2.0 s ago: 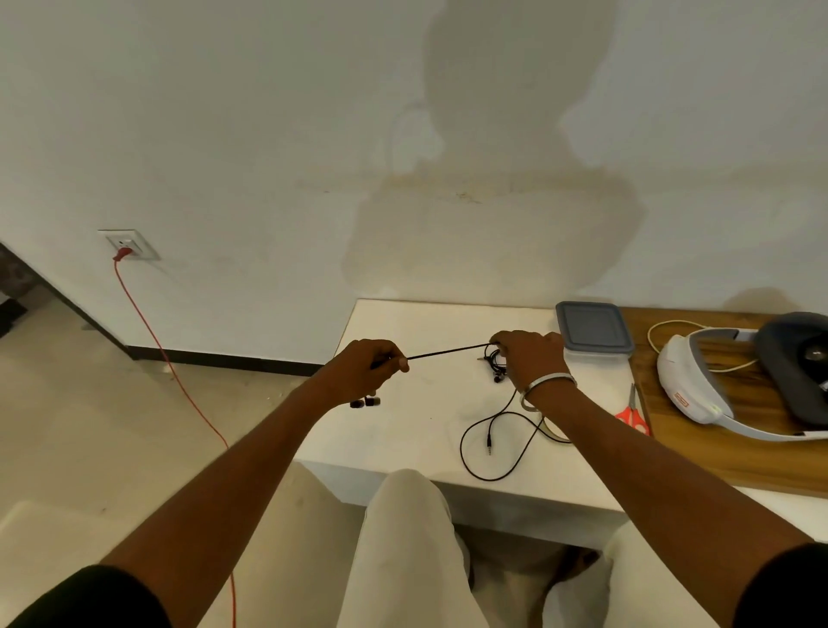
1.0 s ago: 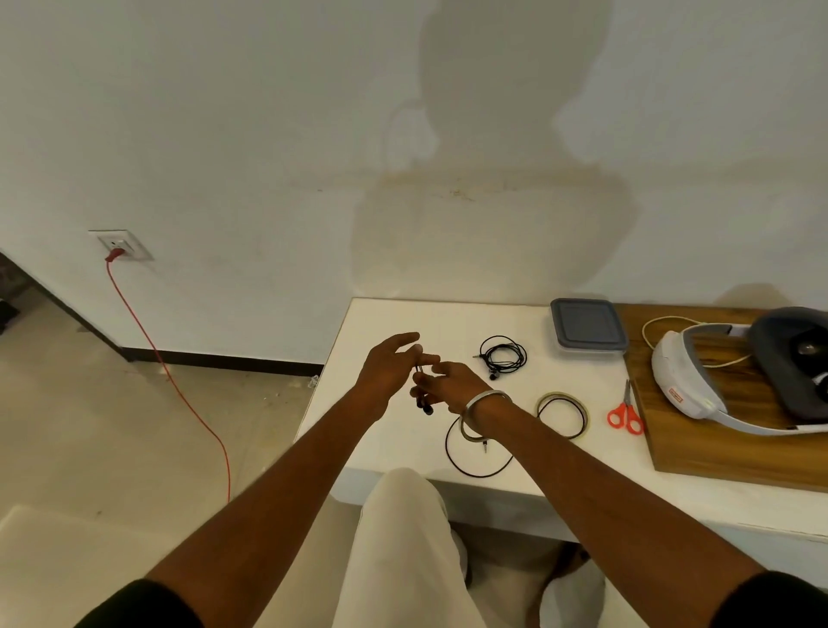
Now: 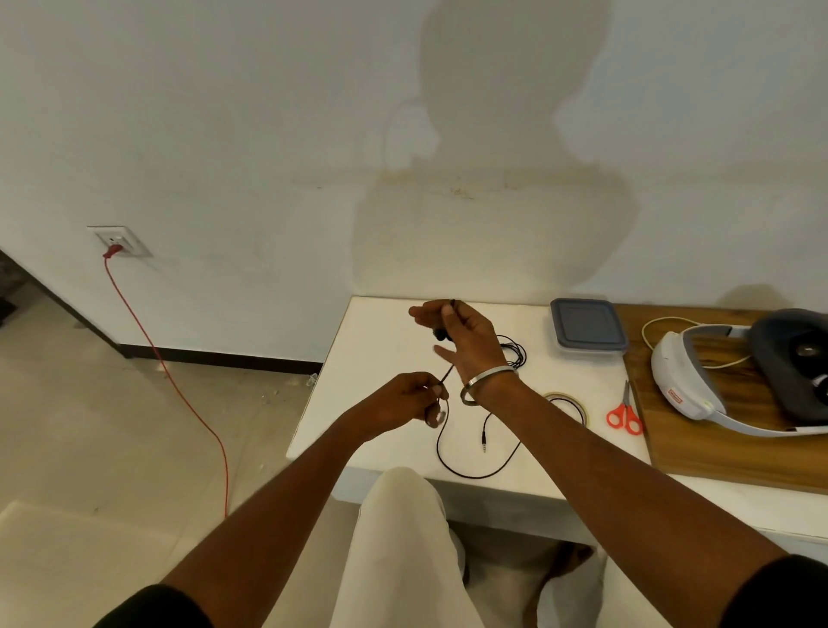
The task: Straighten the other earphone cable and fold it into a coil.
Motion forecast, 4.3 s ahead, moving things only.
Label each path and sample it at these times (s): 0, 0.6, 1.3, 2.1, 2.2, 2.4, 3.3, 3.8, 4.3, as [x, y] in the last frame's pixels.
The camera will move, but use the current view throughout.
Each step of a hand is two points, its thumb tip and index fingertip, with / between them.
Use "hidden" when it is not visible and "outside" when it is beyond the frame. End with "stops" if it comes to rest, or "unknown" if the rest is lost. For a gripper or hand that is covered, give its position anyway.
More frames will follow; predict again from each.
black wired earphones: [448, 373] [436, 385] [438, 384] [447, 388] [442, 384] [434, 377] [431, 378] [448, 358] [453, 364]
left hand: [437, 388]/[446, 401] [425, 390]/[425, 394] [418, 355]/[424, 354] [437, 395]/[446, 405] [430, 395]/[439, 404] [420, 382]/[427, 388] [417, 379]/[430, 382] [451, 403]/[465, 410] [423, 389]/[428, 397]
right hand: [443, 308]/[423, 314] [457, 368]/[445, 381] [422, 350]/[417, 370] [433, 350]/[420, 360] [450, 363]/[436, 372] [440, 376]/[444, 388] [420, 344]/[407, 348] [442, 326]/[422, 325] [447, 384]/[452, 394]

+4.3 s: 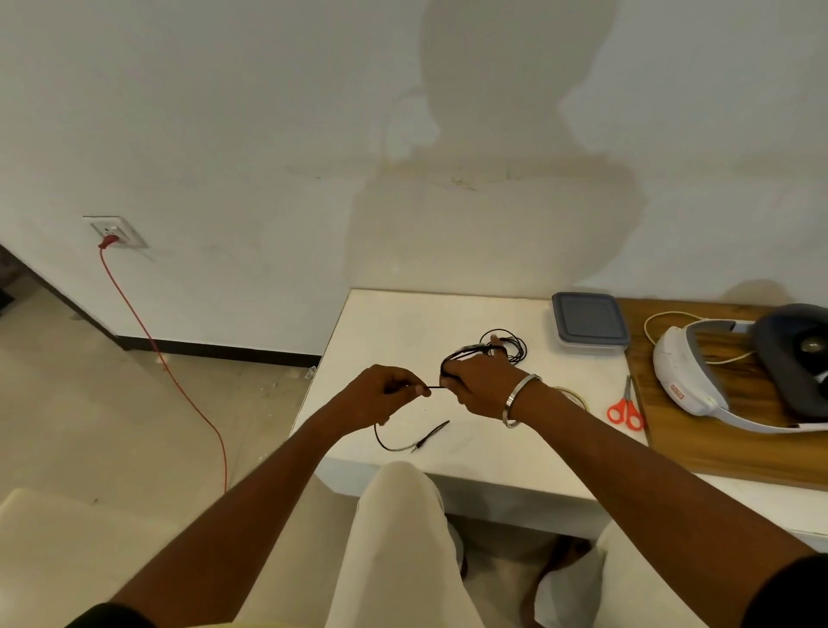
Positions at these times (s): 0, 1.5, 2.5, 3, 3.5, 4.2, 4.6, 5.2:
black wired earphones: [453, 359] [462, 341] [427, 366] [434, 341] [428, 355] [434, 368] [430, 383] [436, 390]
left hand: [422, 384]/[427, 392] [434, 389]/[447, 395] [410, 380]/[419, 391] [439, 389]/[452, 390] [420, 390]/[410, 376] [421, 386]/[412, 380] [412, 391]/[411, 384] [414, 397]/[412, 387]
right hand: [447, 379]/[451, 388] [457, 355]/[445, 367] [415, 328]/[404, 351] [427, 332]/[413, 348] [420, 349]/[407, 364] [430, 357]/[420, 370] [423, 385]/[417, 393] [427, 410]/[417, 402]

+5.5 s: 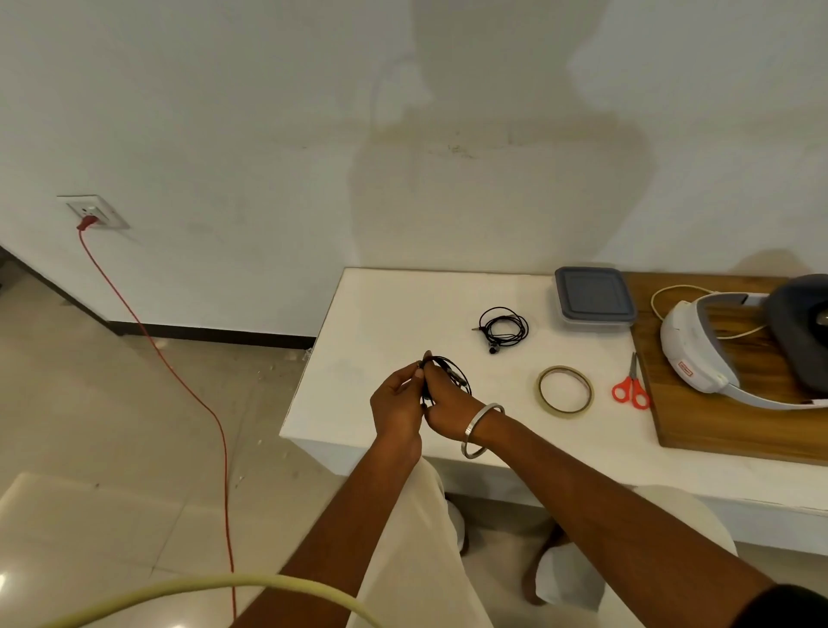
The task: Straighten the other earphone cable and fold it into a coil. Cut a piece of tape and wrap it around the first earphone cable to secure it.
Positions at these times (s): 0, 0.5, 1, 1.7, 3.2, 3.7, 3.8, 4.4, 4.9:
black wired earphones: [445, 375] [439, 391] [447, 380] [440, 390] [428, 388] stops
left hand: [420, 377]/[420, 364] [420, 375]/[427, 368] [439, 376]/[447, 368] [417, 372]/[424, 370] [413, 366]/[409, 354] [473, 369]/[474, 352] [493, 377]/[496, 360] [539, 385]/[534, 369] [537, 385]/[541, 368]
right hand: [423, 397]/[414, 381] [441, 403]/[423, 396] [452, 384]/[439, 390] [450, 384]/[447, 375] [454, 374]/[449, 357] [525, 372]/[517, 352] [550, 374]/[543, 352] [582, 384]/[582, 368] [597, 381]/[587, 376]

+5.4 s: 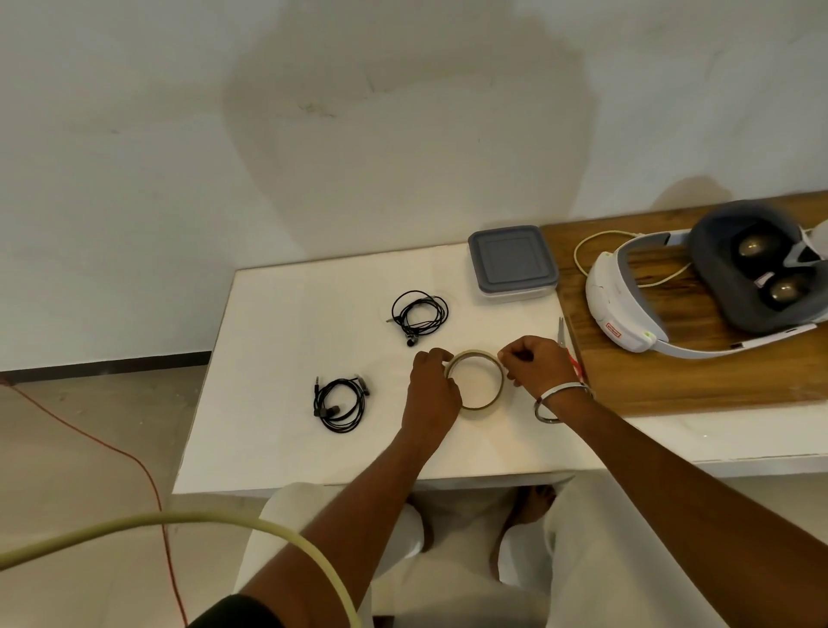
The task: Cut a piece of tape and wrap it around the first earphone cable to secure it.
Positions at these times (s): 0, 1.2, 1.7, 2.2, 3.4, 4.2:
roll of tape: [474, 381] [462, 408] [466, 407] [446, 414] [417, 400] [421, 418]
red-handled scissors: [567, 350] [567, 350] [567, 350] [559, 344] [507, 360] [486, 381]
left hand: [447, 379]/[449, 357] [487, 419]/[481, 380] [488, 415]/[479, 375] [481, 402]/[469, 373] [437, 376]/[446, 357] [429, 378]/[437, 349]
right hand: [501, 353]/[505, 353] [473, 372]/[473, 380] [478, 363]/[478, 372] [551, 365]/[566, 352] [510, 368]/[527, 375] [492, 402]/[488, 405]

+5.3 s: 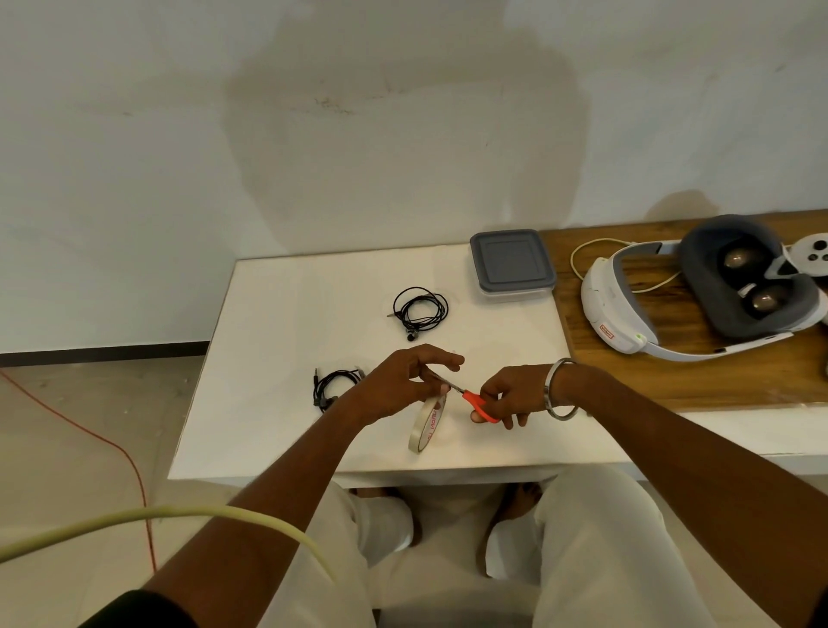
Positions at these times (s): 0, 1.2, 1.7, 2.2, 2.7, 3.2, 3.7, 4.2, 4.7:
roll of tape: [428, 420] [443, 416] [465, 384] [479, 396] [510, 401] [498, 415] [497, 424] stops
red-handled scissors: [467, 396] hidden hidden [504, 365] stops
left hand: [443, 390]/[460, 358] [455, 389]/[458, 341] [450, 362]/[439, 329] [472, 378]/[462, 355] [481, 383]/[472, 360] [481, 380]/[475, 351] [482, 377]/[486, 349] stops
right hand: [468, 411]/[486, 418] [482, 371]/[483, 365] [464, 386]/[470, 381] [467, 409]/[476, 400] [471, 411]/[486, 405] [502, 373]/[501, 369] [497, 372]/[491, 369] [497, 387]/[493, 369] [498, 389]/[494, 370]

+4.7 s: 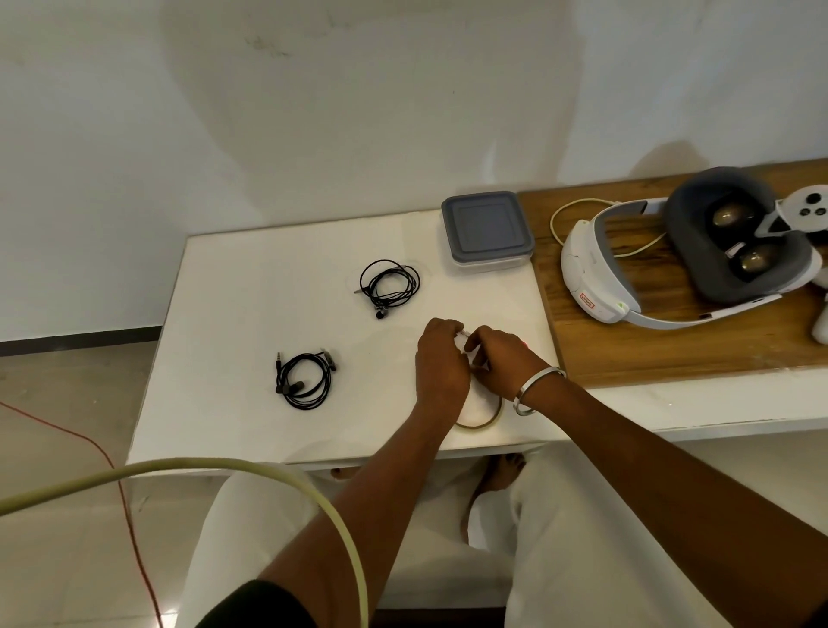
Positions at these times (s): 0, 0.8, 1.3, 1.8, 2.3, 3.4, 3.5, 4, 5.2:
black wired earphones: [389, 285] [389, 285] [389, 285] [389, 285] [389, 285] [389, 285] [389, 285] [391, 278] [409, 325]
small piece of tape: hidden [468, 363] [446, 370] [428, 357] [381, 348] [361, 336] [371, 334] [446, 300] [422, 289]
left hand: [450, 351]/[459, 330] [463, 360]/[437, 319] [451, 384]/[442, 334] [438, 357]/[423, 318] [378, 349]/[372, 309] [316, 368]/[332, 339] [315, 348]/[333, 330] [409, 298]/[402, 286] [404, 293]/[410, 308]
right hand: [473, 366]/[468, 347] [474, 371]/[474, 352] [476, 362]/[467, 355] [474, 330]/[460, 329] [401, 314]/[392, 323] [359, 333]/[356, 338] [371, 330]/[369, 334] [445, 297]/[442, 301] [421, 283]/[416, 284]

